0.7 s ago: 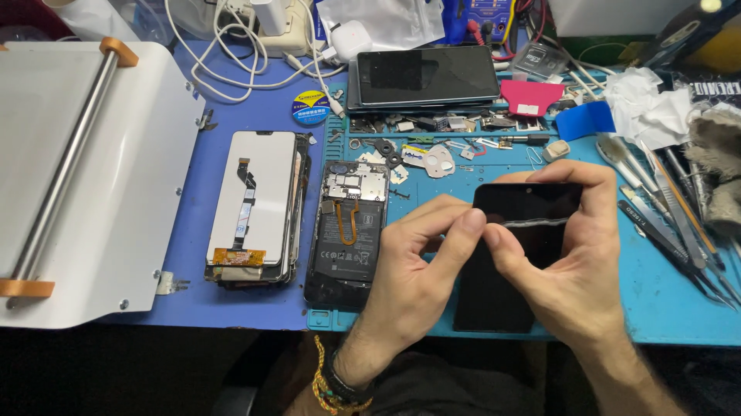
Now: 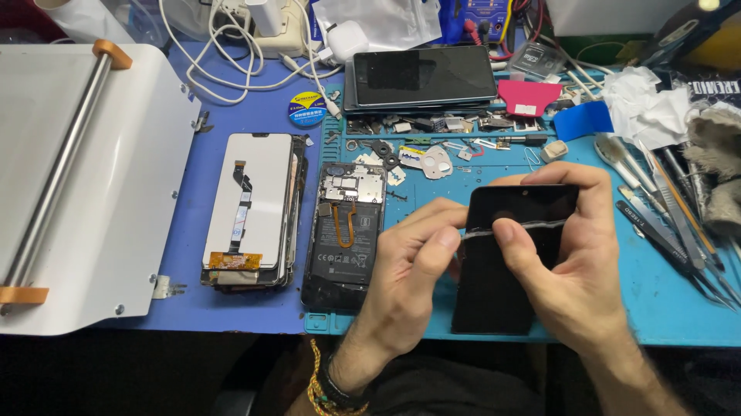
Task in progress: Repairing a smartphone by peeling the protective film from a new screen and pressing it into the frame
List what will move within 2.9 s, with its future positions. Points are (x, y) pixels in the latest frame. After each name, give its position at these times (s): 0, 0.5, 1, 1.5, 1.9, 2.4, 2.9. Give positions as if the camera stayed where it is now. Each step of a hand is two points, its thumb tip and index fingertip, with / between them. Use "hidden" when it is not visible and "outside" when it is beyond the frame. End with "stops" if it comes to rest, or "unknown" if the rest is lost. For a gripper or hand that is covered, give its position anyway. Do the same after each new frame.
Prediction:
left hand: (461, 229)/(493, 232) (498, 231)/(485, 252) (500, 227)/(490, 253) (514, 237)/(523, 215) (506, 226)/(526, 223) (523, 237)/(541, 201) (515, 228)/(528, 218)
right hand: (502, 224)/(536, 187) (522, 235)/(537, 190) (513, 233)/(547, 198) (536, 234)/(541, 196) (525, 234)/(543, 199) (541, 228)/(537, 193) (533, 234)/(539, 203)

